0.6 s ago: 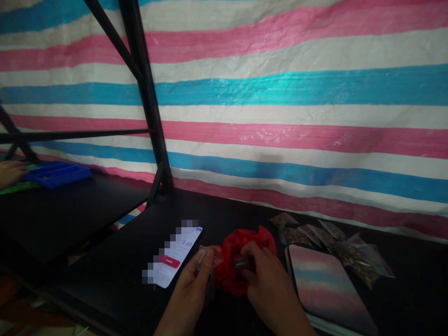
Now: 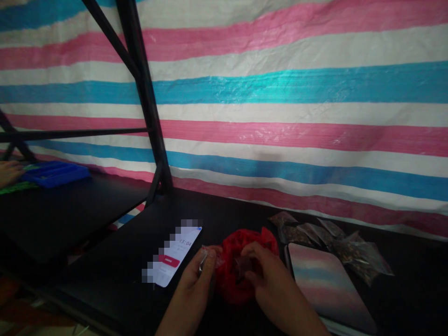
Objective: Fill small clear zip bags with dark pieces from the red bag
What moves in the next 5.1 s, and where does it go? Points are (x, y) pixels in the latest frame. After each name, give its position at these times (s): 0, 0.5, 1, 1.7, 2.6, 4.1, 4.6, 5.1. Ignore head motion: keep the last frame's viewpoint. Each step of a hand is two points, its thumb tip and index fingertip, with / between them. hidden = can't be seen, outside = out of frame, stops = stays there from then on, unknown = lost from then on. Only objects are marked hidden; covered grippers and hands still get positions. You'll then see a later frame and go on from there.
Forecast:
small clear plastic cup: (243, 267) (245, 258) (243, 267) (247, 266) (251, 273) (260, 279) (258, 282) (254, 274)
left hand: (222, 245)/(223, 249) (220, 244)/(222, 246) (210, 240)/(213, 242) (206, 247)/(211, 247) (211, 243)/(213, 244) (242, 289)/(234, 264) (235, 287)/(227, 260) (232, 278)/(220, 259)
right hand: (254, 277)/(241, 262) (254, 271)/(246, 257) (252, 279)/(245, 266) (254, 279)/(250, 266) (259, 286)/(255, 274) (280, 291)/(261, 279) (277, 295)/(260, 281) (266, 291)/(256, 275)

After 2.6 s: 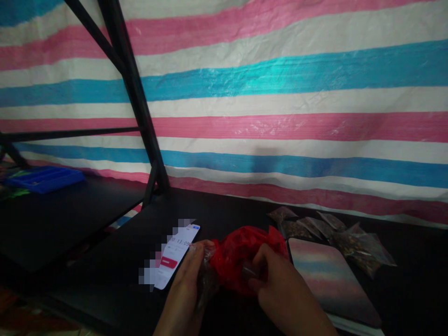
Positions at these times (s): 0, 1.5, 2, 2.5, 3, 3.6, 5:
small clear zip bag: (206, 276) (212, 273) (206, 274) (201, 270) (208, 266) (223, 276) (273, 283)
small clear plastic cup: (251, 271) (260, 276) (259, 279) (254, 272) (256, 254) (234, 259) hidden
left hand: (208, 242)/(211, 243) (241, 288)/(233, 263) (234, 286)/(226, 259) (231, 277)/(218, 258) (232, 259)/(222, 247) (221, 266)/(228, 250) (277, 276)/(277, 267)
right hand: (260, 283)/(255, 271) (282, 287)/(262, 276) (278, 292)/(260, 278) (266, 287)/(256, 272) (263, 266)/(261, 255) (241, 267)/(233, 257) (281, 239)/(279, 238)

